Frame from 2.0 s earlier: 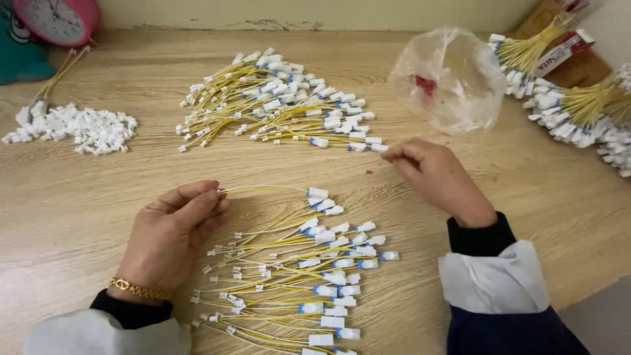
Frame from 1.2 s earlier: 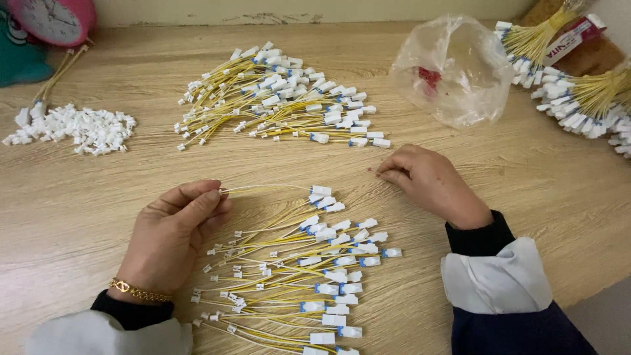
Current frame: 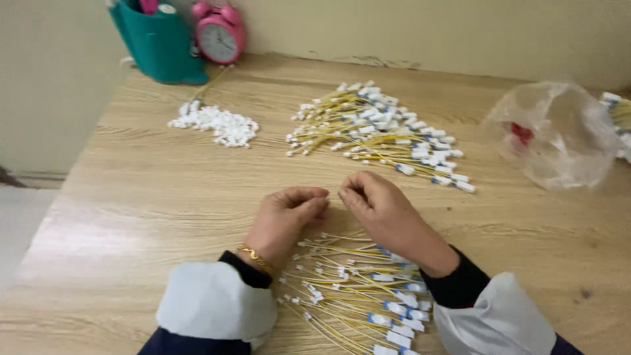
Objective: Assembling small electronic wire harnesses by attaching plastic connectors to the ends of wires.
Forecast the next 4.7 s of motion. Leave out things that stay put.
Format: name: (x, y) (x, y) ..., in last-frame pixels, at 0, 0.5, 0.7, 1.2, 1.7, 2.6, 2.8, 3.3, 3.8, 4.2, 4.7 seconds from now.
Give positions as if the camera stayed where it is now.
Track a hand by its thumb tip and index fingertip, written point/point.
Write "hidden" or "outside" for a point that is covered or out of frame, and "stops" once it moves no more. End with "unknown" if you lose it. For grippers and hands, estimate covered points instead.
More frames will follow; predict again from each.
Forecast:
yellow wire harness with white connectors: (335, 204) (329, 200) (331, 200) (329, 208) (335, 211) (347, 203) stops
left hand: (326, 202)/(326, 195) (328, 199)/(330, 195) (325, 199)/(327, 198) (324, 197)/(328, 201) (321, 193)/(327, 203) (315, 192)/(310, 183) (320, 191)/(322, 188) (316, 191)/(321, 196) stops
right hand: (342, 193)/(341, 194) (329, 190)/(331, 190) (329, 196)/(329, 190) (323, 196)/(324, 192) (326, 195)/(319, 190) stops

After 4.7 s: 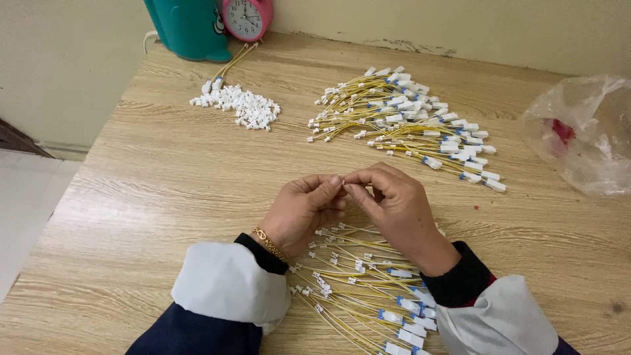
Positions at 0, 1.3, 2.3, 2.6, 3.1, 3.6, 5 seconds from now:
yellow wire harness with white connectors: (370, 191) (376, 190) (393, 214) (389, 221) hidden hidden hidden
yellow wire harness with white connectors: (405, 152) (405, 152) (412, 152) (399, 152) (375, 178) (384, 186) (391, 194)
left hand: (340, 179)/(344, 187) (341, 183)/(345, 189) (351, 203)/(355, 205) (352, 203)/(356, 210) (361, 220)/(363, 205) (333, 177)/(335, 165) (337, 187)/(336, 179)
right hand: (350, 183)/(344, 178) (353, 188)/(349, 183) (432, 161)/(429, 149) (425, 168)/(427, 159) (410, 196)/(404, 192) (426, 205)/(421, 199) (454, 209)/(456, 189)

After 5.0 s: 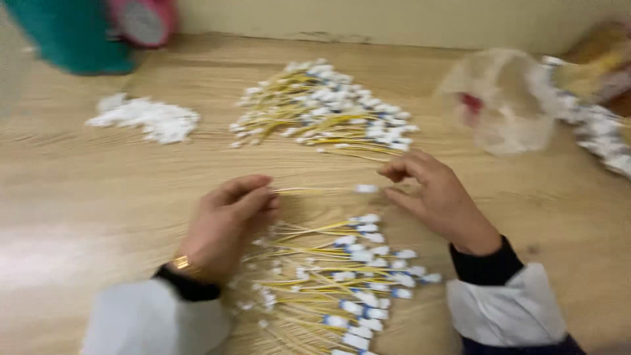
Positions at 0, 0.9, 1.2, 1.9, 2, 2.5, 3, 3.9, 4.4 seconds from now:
yellow wire harness with white connectors: (321, 189) (318, 192) (319, 193) (294, 203) (293, 204) (289, 207) (297, 209) (291, 207) (289, 207)
left hand: (269, 192)/(269, 183) (266, 193)/(268, 186) (270, 193)/(271, 185) (280, 194)/(285, 188) (280, 194)/(285, 190) (280, 197)/(285, 197) stops
right hand: (385, 192)/(383, 173) (408, 187)/(407, 185) (405, 183)/(412, 183) (281, 186)/(282, 184) (281, 188)/(283, 186) (280, 192)/(275, 191) (290, 188)/(285, 185) (284, 195)/(281, 191) (284, 194)/(282, 196)

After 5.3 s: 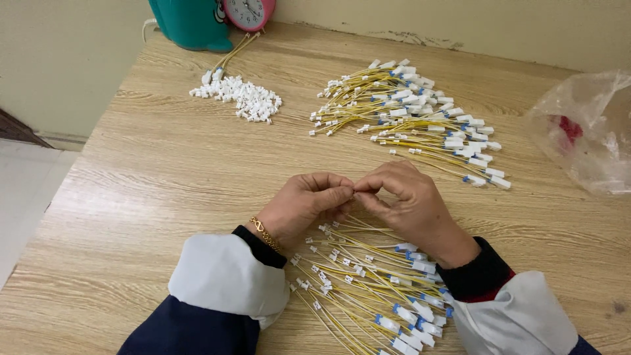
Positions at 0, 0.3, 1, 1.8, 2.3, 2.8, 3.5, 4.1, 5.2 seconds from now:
yellow wire harness with white connectors: (359, 200) (360, 200) (364, 195) (373, 195) stops
left hand: (351, 192)/(353, 191) (353, 192)/(354, 191) (352, 190)/(353, 191) (347, 184)/(344, 171) (347, 185)/(345, 173) (347, 185)/(345, 172) (345, 183)/(344, 168) (349, 184)/(352, 187) (348, 185)/(352, 192)

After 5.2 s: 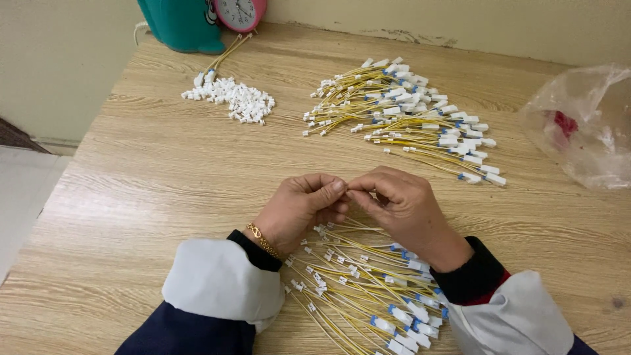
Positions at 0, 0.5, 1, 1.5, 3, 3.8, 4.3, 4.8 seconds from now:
yellow wire harness with white connectors: (370, 195) (370, 193) (370, 192) (371, 192) (381, 222) (374, 228) stops
left hand: (342, 184)/(347, 191) (341, 183)/(347, 190) (341, 180)/(346, 189) (342, 181)/(346, 189) (336, 210)/(339, 211) (328, 213)/(336, 215) (323, 216)/(330, 214) (326, 215)/(331, 217)
right hand: (350, 189)/(344, 188) (353, 187)/(347, 184) (353, 186)/(346, 180) (352, 188)/(347, 182) (511, 151)/(510, 138) (553, 114)/(541, 110) (545, 106)/(540, 106) (537, 110)/(537, 117)

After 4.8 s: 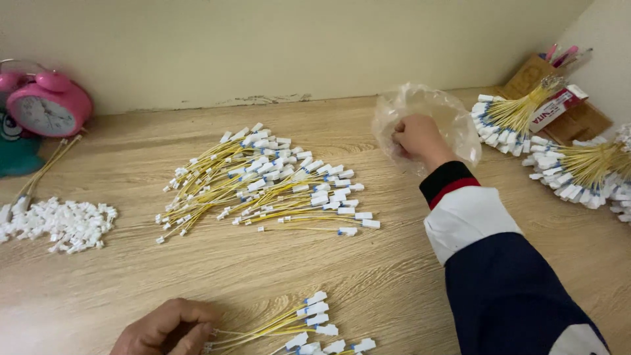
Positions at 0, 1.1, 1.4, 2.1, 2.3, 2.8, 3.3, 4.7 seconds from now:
yellow wire harness with white connectors: (307, 229) (307, 229) (307, 229) (307, 229) (308, 231) (282, 279) (266, 302) (266, 289)
pinch of small red parts: (396, 135) (379, 236) (389, 243) (396, 247) stops
left hand: (211, 327)/(218, 326) outside/(246, 314) outside/(252, 353) outside/(250, 340) (237, 345)/(244, 319) (210, 304)/(209, 266) (207, 309)/(216, 292) (205, 312)/(213, 301)
right hand: (398, 137)/(400, 142) (382, 245)/(380, 238) (389, 246)/(389, 244) (371, 233)/(369, 230) (336, 233)/(337, 226) (327, 281)/(328, 274) (313, 303)/(320, 300) (398, 266)/(400, 261)

